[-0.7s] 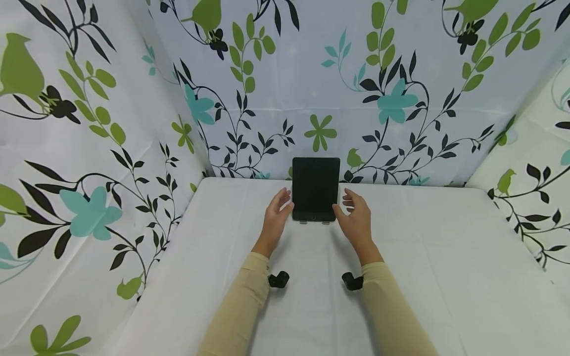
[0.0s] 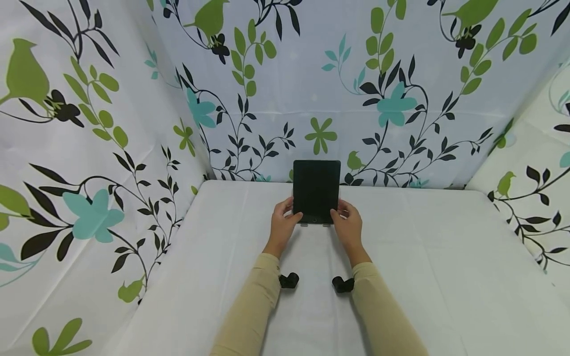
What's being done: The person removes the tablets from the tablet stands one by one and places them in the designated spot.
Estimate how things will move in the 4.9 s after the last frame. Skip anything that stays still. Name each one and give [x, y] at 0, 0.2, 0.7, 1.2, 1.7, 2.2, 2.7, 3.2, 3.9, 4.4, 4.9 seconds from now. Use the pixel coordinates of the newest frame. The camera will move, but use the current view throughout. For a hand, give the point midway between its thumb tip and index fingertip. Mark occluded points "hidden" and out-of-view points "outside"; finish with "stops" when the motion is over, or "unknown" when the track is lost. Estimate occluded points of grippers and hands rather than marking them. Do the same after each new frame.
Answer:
black tablet: [316, 192] [316, 192] [316, 192] [317, 192] [317, 192] [311, 186] [291, 181] [273, 185] [262, 202] [263, 209] [261, 210]
left hand: [293, 204] [293, 205] [292, 208] [292, 210] [293, 208] [287, 202] [268, 196] [249, 197] [237, 209] [237, 216] [243, 223]
right hand: [331, 204] [331, 205] [331, 208] [329, 210] [330, 211] [326, 206] [307, 198] [288, 198] [277, 214] [275, 219] [272, 226]

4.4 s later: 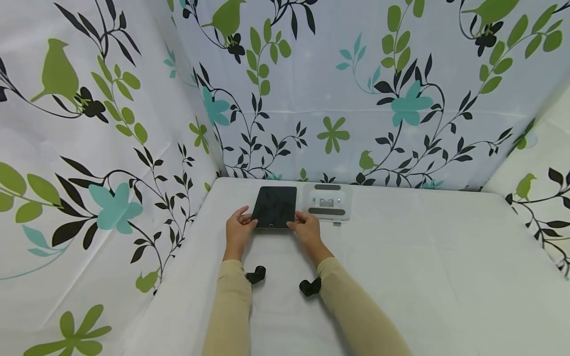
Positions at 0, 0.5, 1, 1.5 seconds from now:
right hand: [286, 217] [283, 224] [282, 228] [283, 228]

